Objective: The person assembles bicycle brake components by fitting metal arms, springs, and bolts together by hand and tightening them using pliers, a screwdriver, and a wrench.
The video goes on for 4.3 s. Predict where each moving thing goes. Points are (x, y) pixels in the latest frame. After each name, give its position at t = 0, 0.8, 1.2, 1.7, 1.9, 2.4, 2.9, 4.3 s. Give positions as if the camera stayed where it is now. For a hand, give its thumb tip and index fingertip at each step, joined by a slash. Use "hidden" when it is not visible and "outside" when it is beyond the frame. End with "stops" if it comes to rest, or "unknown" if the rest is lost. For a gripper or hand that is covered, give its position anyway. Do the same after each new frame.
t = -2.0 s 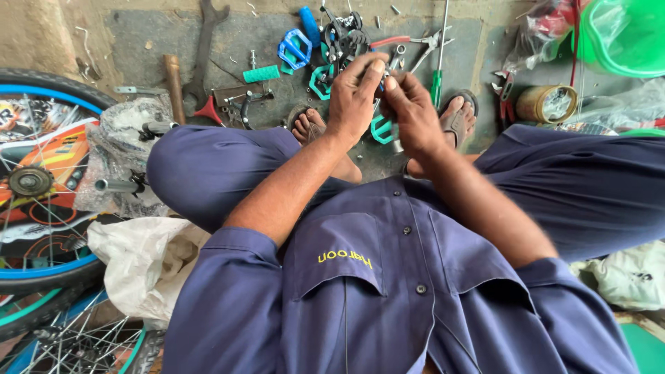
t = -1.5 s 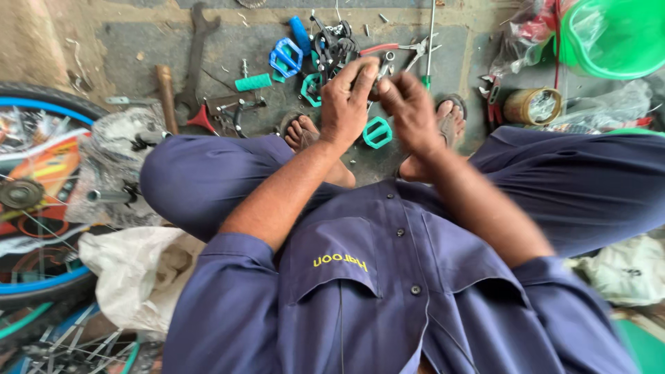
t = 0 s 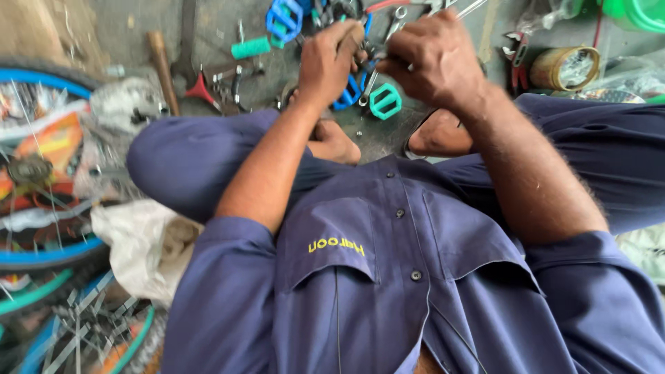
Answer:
black brake caliper with spring: (363, 52) (319, 14) hidden hidden hidden hidden hidden outside
black brake caliper with spring: hidden hidden (332, 5) (348, 9) outside outside outside (408, 8)
silver wrench: (442, 25) (445, 50) (542, 2) outside outside outside outside (454, 8)
left hand: (360, 32)/(362, 29) outside (348, 39)/(348, 23) (357, 24)/(348, 10) outside (394, 0)/outside outside (411, 28)/(403, 3)
right hand: (382, 68)/(406, 64) (375, 84)/(387, 75) (428, 47)/(452, 40) outside outside outside outside outside/(456, 9)

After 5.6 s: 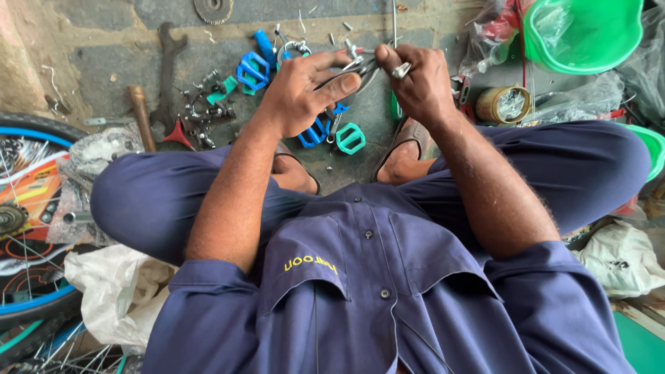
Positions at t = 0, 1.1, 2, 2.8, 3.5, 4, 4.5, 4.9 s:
black brake caliper with spring: (362, 65) (368, 67) (365, 63) (368, 63) (336, 44) (318, 31) (335, 35) (342, 47)
silver wrench: (401, 71) (399, 81) (403, 72) (395, 69) (411, 41) (362, 134) stops
long green-handled screwdriver: (395, 50) (395, 50) (395, 50) (395, 50) (395, 50) (393, 55) (379, 19) (364, 19)
left hand: (353, 81)/(350, 64) (363, 86)/(358, 68) (362, 83)/(358, 67) (364, 81)/(359, 67) (341, 50)/(346, 39) (323, 45)/outside (330, 37)/outside (346, 68)/(336, 15)
right hand: (384, 55)/(401, 75) (385, 56)/(396, 64) (389, 52)/(394, 57) (388, 44)/(404, 67) (406, 39)/(401, 43) (377, 113)/(388, 89) (373, 44)/(386, 21) (357, 53)/(379, 31)

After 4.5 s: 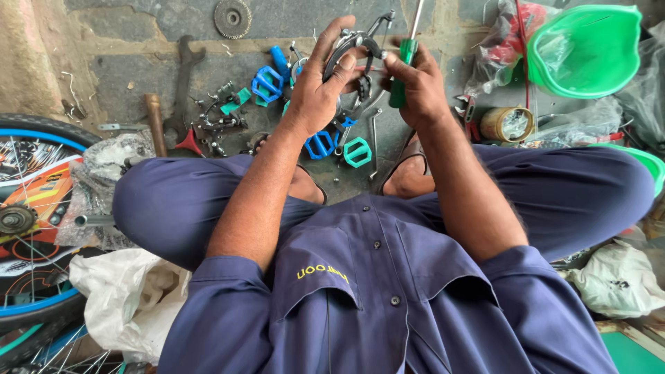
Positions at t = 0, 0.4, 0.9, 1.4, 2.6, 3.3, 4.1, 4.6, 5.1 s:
black brake caliper with spring: (355, 54) (365, 67) (297, 34) (302, 42) (306, 42) (335, 70) (365, 99) (341, 90) (342, 74)
silver wrench: (374, 143) (374, 143) (374, 143) (374, 143) (374, 143) (374, 143) (374, 143) (382, 127) (373, 97)
long green-handled screwdriver: (408, 47) (405, 58) (338, 174) (344, 162) (348, 162) (382, 85) (348, 69) stops
left hand: (354, 58)/(347, 17) (369, 87)/(361, 38) (316, 41)/(286, 32) (317, 44)/(290, 32) (319, 48)/(295, 24) (303, 38)/(297, 45) (377, 112)/(375, 67) (360, 105)/(354, 87) (361, 102)/(345, 69)
right hand: (390, 63)/(403, 41) (378, 72)/(400, 53) (402, 179)/(406, 146) (409, 179)/(405, 155) (402, 189)/(407, 160) (392, 109)/(401, 93) (377, 93)/(380, 86) (376, 141)/(387, 135) (374, 96)/(371, 111)

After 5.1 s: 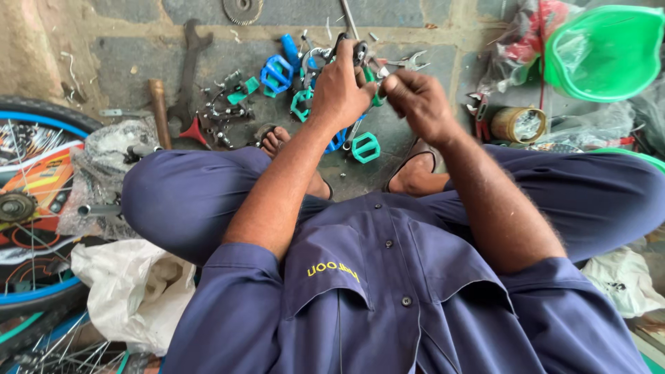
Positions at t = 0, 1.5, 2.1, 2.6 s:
black brake caliper with spring: (355, 54) (395, 73) (374, 57) (375, 48)
silver wrench: (389, 77) (447, 91) (421, 70) (401, 73)
left hand: (374, 85)/(359, 48) (391, 109)/(392, 36) (368, 41)/(386, 48) (393, 61)/(396, 55)
right hand: (388, 77)/(383, 93) (406, 84)/(407, 58) (417, 83)/(420, 75) (390, 90)/(410, 91)

